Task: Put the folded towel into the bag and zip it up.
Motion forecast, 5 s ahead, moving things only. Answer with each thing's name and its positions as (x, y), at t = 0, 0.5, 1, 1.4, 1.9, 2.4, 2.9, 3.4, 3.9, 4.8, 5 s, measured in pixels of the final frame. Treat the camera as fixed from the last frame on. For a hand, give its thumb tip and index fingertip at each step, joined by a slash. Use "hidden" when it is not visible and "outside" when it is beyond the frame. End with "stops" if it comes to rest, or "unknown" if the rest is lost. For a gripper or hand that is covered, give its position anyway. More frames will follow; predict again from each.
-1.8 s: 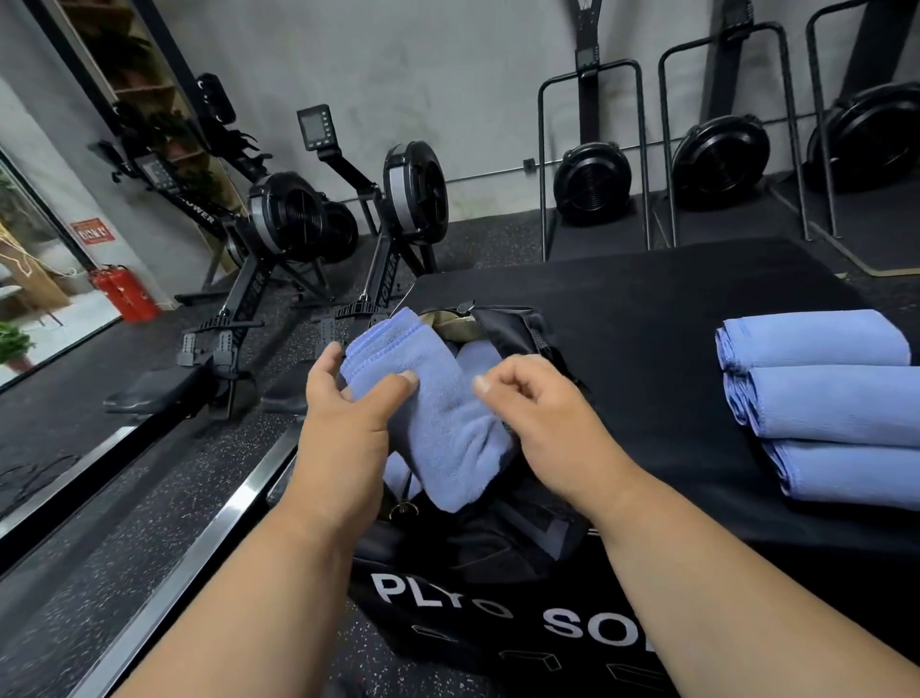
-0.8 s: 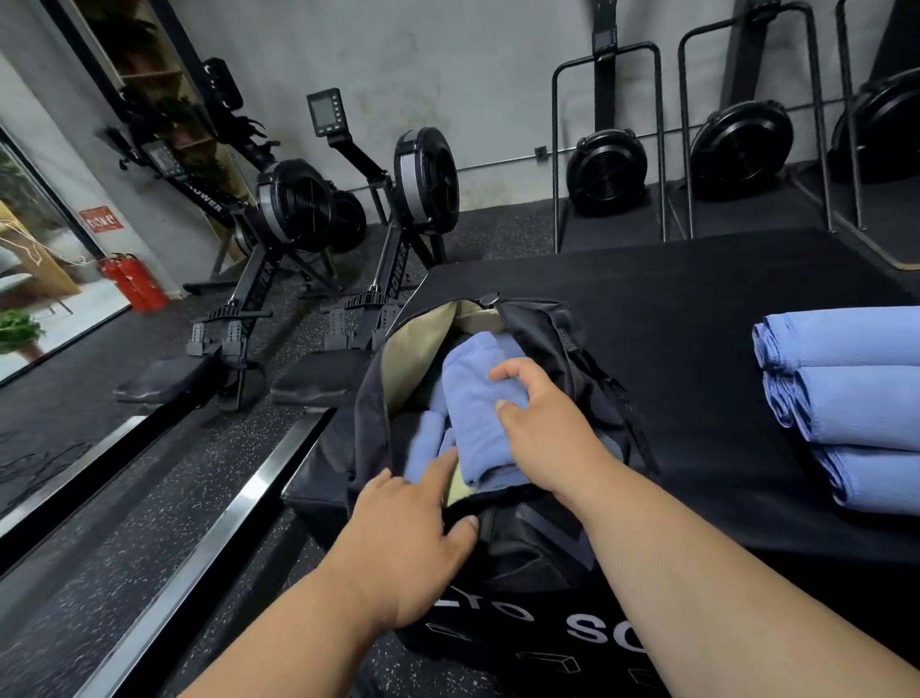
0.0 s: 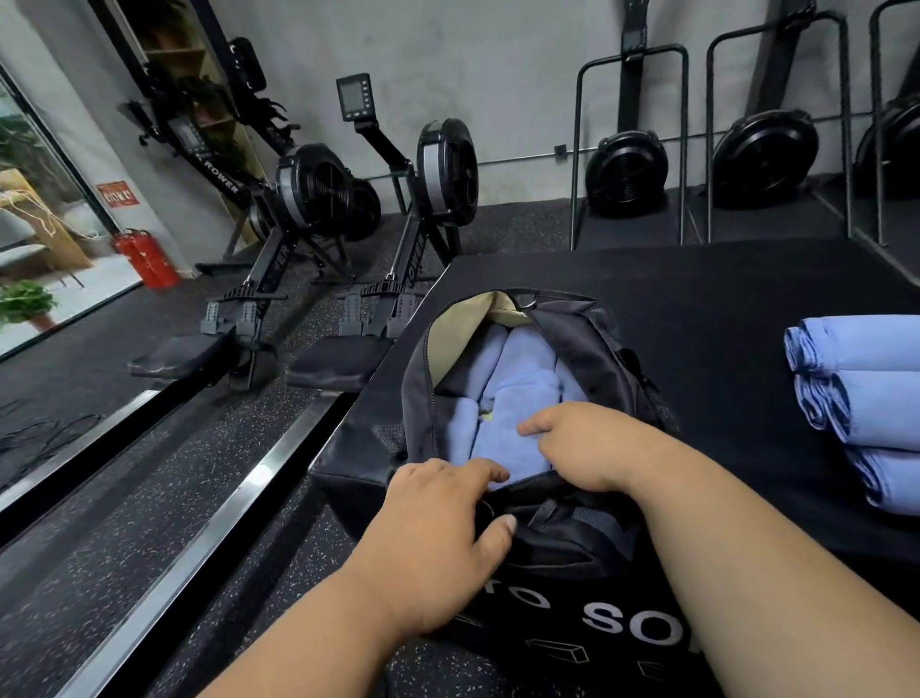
black duffel bag: (510, 446) (533, 444) (552, 430) (572, 427) (578, 426) (573, 428) (583, 430) (587, 432) (587, 433) (617, 445) (635, 445)
folded blue towel: (517, 429) (531, 408) (550, 421) (573, 426) (575, 424) (583, 440) (591, 434) (602, 432) (604, 445) (613, 436) (613, 436)
left hand: (516, 508)/(509, 461) (516, 432)/(493, 401) (535, 470)/(539, 454) (557, 478)/(573, 429) (578, 467)/(561, 427) (575, 460)/(590, 442) (591, 458)/(604, 425) (600, 480)/(622, 449) (604, 478)/(617, 439) (585, 427)/(556, 401) (608, 399)/(580, 369)
right hand: (555, 438)/(523, 429) (593, 406)/(578, 416) (622, 445)/(599, 450) (640, 415)/(622, 428) (634, 421)/(621, 433) (657, 441)/(637, 454) (668, 415)/(662, 425) (664, 419)/(667, 428) (679, 440)/(684, 454) (720, 431)/(658, 424) (757, 411)/(717, 403)

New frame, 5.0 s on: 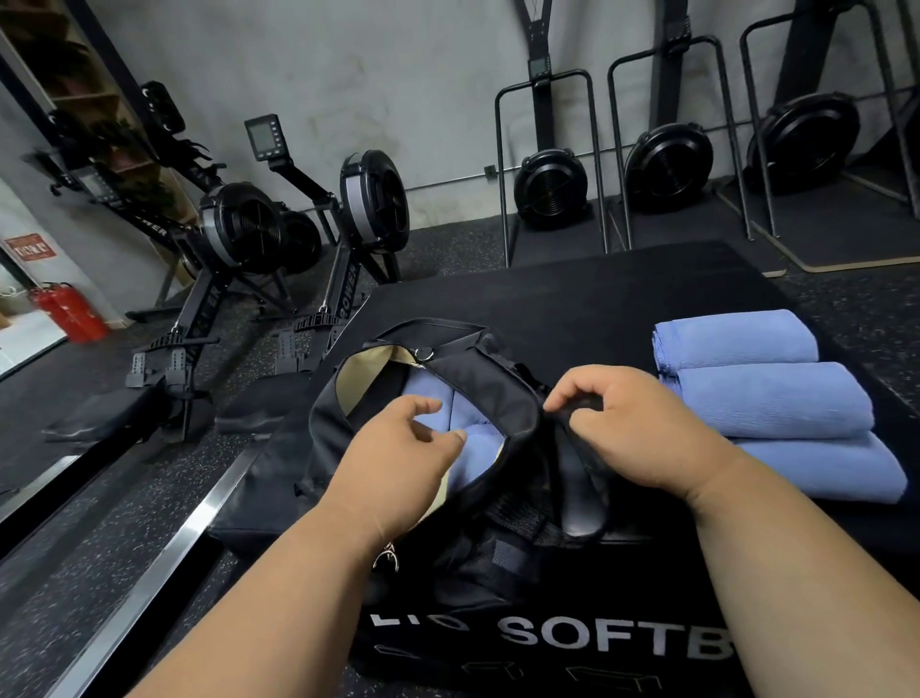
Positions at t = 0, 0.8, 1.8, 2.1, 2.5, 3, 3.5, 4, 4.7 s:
black duffel bag: (446, 482) (446, 482) (446, 482) (446, 482) (446, 482) (446, 482) (408, 480) (379, 483) (392, 491)
folded blue towel: (773, 400) (747, 405) (747, 398) (666, 377) (566, 411) (489, 401) (415, 451) (407, 475) (414, 478)
left hand: (458, 424)/(438, 397) (601, 429)/(590, 391) (655, 454)/(636, 407) (696, 387)/(569, 338) (607, 377)/(511, 316) (400, 419)/(363, 363) (342, 482)/(300, 410) (321, 494)/(284, 413) (368, 479)/(310, 412)
right hand: (584, 420)/(548, 417) (752, 413)/(763, 368) (787, 385)/(819, 400) (721, 367)/(749, 371) (612, 411)/(576, 407) (512, 372)/(520, 349) (420, 432)/(404, 423) (402, 483)/(407, 472) (404, 462)/(388, 438)

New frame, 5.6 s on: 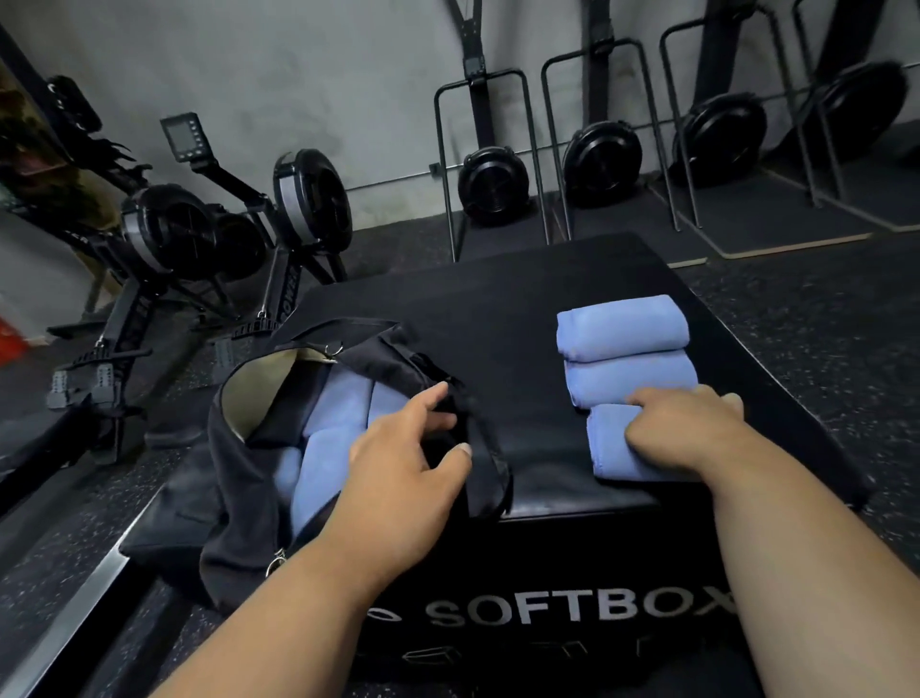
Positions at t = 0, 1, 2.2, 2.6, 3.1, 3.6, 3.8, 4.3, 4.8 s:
folded blue towel: (647, 440) (398, 426) (310, 409) (309, 403) (303, 400) stops
folded blue towel: (622, 327) (622, 327) (622, 327) (622, 327) (622, 327) (622, 327) (622, 327) (619, 331) (598, 336)
left hand: (469, 442)/(451, 378) (370, 401)/(301, 359) (248, 444)/(186, 362) (245, 452)/(190, 369) (238, 459)/(186, 362) (330, 469)/(298, 373) (377, 464)/(358, 375) (462, 445)/(459, 376) (485, 432)/(483, 369)
right hand: (653, 428)/(628, 424) (406, 395)/(419, 371) (313, 405)/(311, 362) (314, 418)/(314, 355) (291, 413)/(312, 356) (391, 394)/(375, 376) (522, 353)/(513, 333) (621, 354)/(685, 312) (621, 334)/(644, 341)

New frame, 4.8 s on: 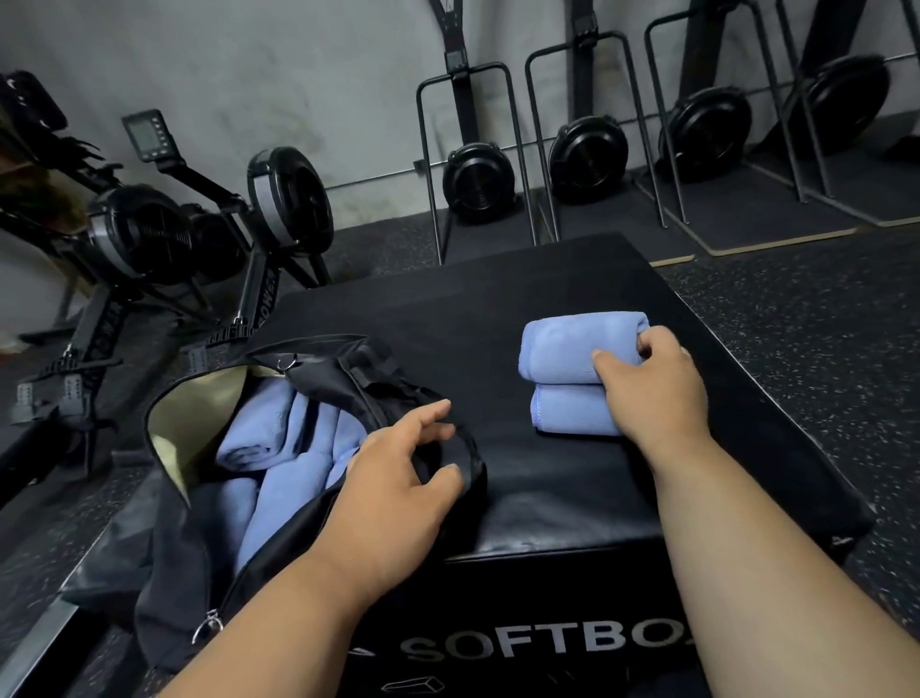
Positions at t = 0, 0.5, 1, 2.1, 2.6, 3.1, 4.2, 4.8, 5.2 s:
black duffel bag: (273, 496) (273, 496) (273, 496) (258, 516) (254, 522) (263, 520) (276, 517) (271, 498) (271, 498)
folded blue towel: (582, 347) (493, 333) (348, 396) (255, 492) (247, 501) (227, 503) hidden (206, 510) (206, 510)
folded blue towel: (581, 409) (581, 409) (581, 409) (581, 409) (581, 409) (581, 409) (581, 409) (591, 398) (585, 427)
left hand: (452, 470)/(450, 398) (433, 412)/(406, 390) (271, 395)/(278, 376) (133, 487)/(121, 455) (107, 493)/(65, 444) (94, 520)/(71, 446) (237, 495)/(235, 416) (427, 460)/(430, 393) (464, 458)/(468, 396)
right hand: (603, 353)/(627, 361) (512, 334)/(519, 327) (370, 365)/(395, 373) (212, 499)/(205, 477) (202, 529)/(188, 520) (205, 532)/(164, 532) (328, 460)/(298, 480) (572, 410)/(580, 364) (591, 414)/(590, 416)

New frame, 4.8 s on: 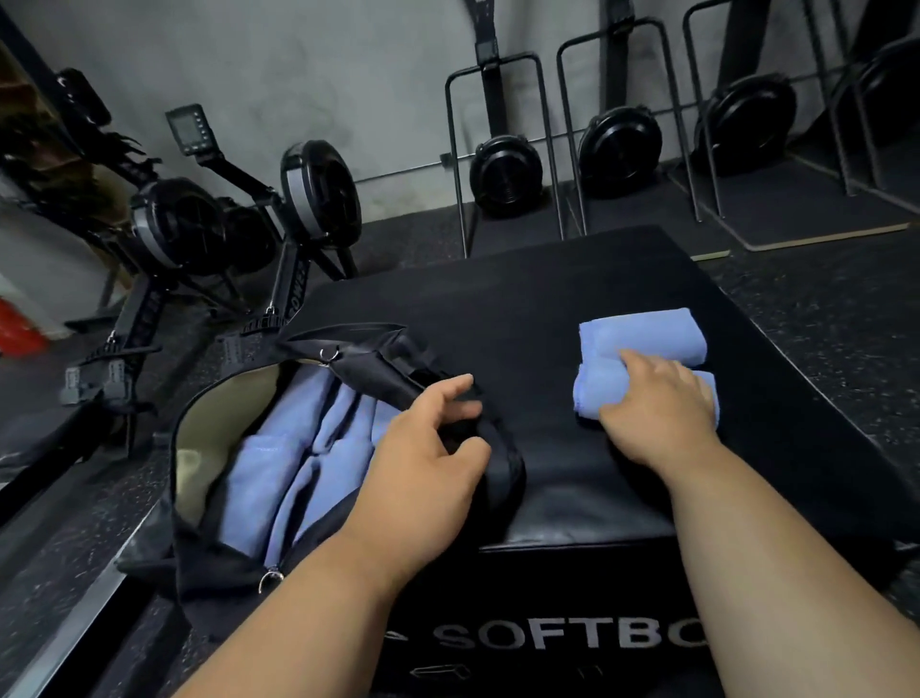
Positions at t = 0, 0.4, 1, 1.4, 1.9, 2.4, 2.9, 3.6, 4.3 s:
black duffel bag: (316, 475) (316, 475) (316, 475) (316, 475) (337, 492) (335, 486) (348, 471) (348, 468) (340, 473)
folded blue towel: (632, 391) (624, 422) (573, 409) (447, 414) (319, 478) (328, 458) (361, 407) (373, 392) (372, 388)
left hand: (475, 446)/(477, 380) (510, 446)/(515, 384) (497, 425)/(453, 356) (443, 375)/(358, 331) (307, 447)/(251, 403) (331, 456)/(337, 412) (357, 405)/(371, 365) (371, 395)/(376, 348) (371, 408)/(375, 392)
right hand: (615, 403)/(623, 357) (635, 407)/(632, 410) (590, 392)/(595, 395) (464, 378)/(472, 390) (391, 416)/(382, 408) (414, 407)/(407, 343) (428, 399)/(410, 329) (426, 393)/(405, 325) (430, 395)/(413, 335)

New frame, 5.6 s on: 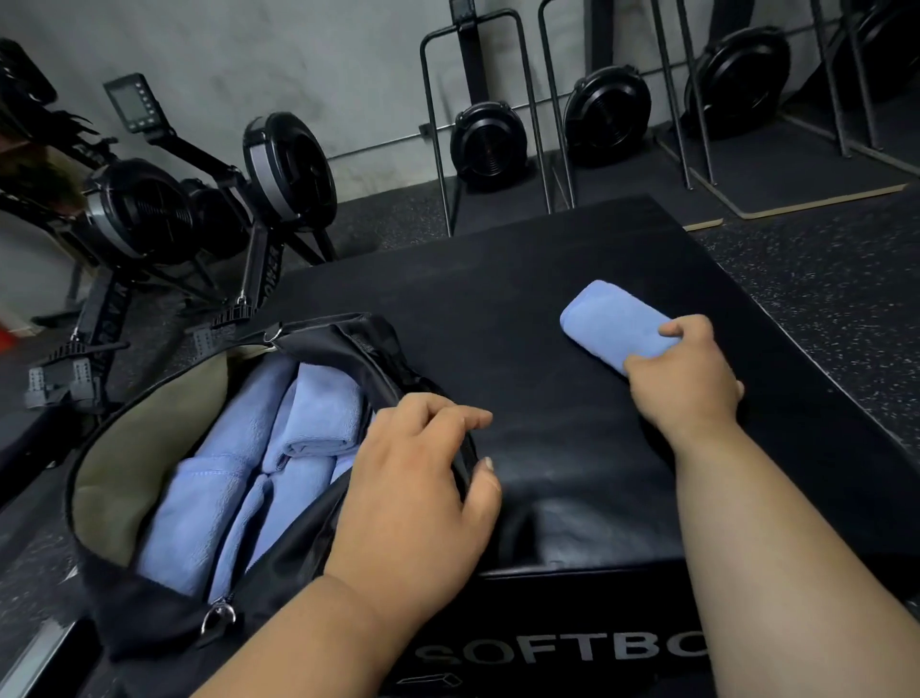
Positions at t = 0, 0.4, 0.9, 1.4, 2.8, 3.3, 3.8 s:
black duffel bag: (259, 496) (259, 496) (259, 496) (259, 496) (288, 518) (305, 509) (305, 503)
folded blue towel: (622, 330) (582, 379) (551, 427) (306, 434) (277, 525) (269, 535) (293, 506)
left hand: (486, 466)/(485, 420) (506, 469)/(506, 420) (503, 476)/(494, 420) (338, 428)/(254, 367) (288, 536)/(292, 503) (256, 562)/(269, 534) (273, 526)/(274, 471)
right hand: (640, 363)/(662, 335) (607, 375)/(617, 373) (577, 425)/(594, 431) (344, 479)/(354, 457) (349, 531)/(371, 552) (373, 503)/(355, 467) (374, 485)/(360, 427)

